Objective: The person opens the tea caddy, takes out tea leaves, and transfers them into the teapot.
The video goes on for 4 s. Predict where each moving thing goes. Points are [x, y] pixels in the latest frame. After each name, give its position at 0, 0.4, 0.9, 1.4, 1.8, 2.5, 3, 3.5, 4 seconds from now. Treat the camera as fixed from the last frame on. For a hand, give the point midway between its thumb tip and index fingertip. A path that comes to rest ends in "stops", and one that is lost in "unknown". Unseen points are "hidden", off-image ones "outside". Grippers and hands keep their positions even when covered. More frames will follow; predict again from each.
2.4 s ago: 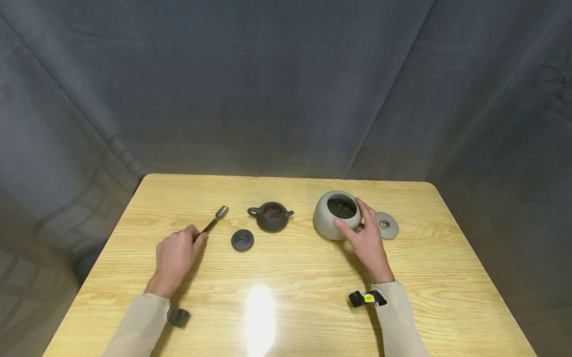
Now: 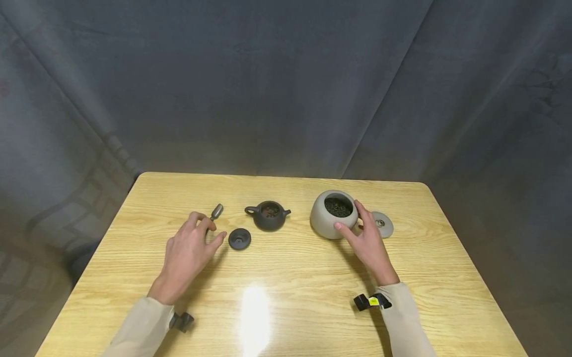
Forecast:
small dark teapot lid: [240, 238] [240, 238] [240, 238] [240, 238] [241, 238] [242, 231] [252, 219] [261, 210] [270, 208]
left hand: [219, 234] [221, 238] [234, 240] [240, 240] [242, 240] [243, 232] [255, 219] [264, 210] [272, 207]
right hand: [351, 213] [355, 221] [324, 233] [296, 236] [290, 226] [278, 216] stops

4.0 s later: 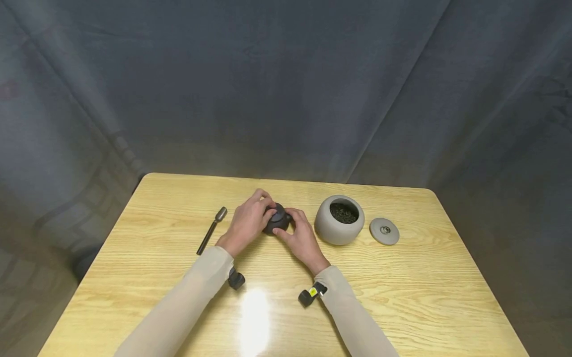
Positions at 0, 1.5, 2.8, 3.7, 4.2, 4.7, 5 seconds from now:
round gray tea caddy lid: [384, 231] [384, 231] [384, 231] [384, 230] [383, 231] [387, 227] [389, 216]
left hand: [277, 212] [297, 222] [344, 215] stops
right hand: [281, 220] [301, 237] [396, 219] [393, 230] [397, 238] [397, 232] [402, 212]

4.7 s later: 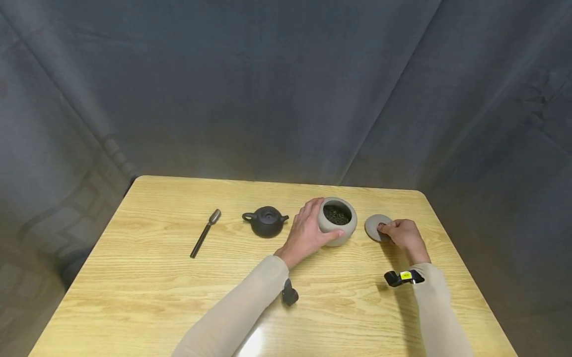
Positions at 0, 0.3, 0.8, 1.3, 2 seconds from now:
round gray tea caddy lid: [379, 228] [381, 218] [358, 209] [338, 211] [335, 211]
right hand: [388, 233] [393, 214] [370, 203] [350, 205] [342, 205]

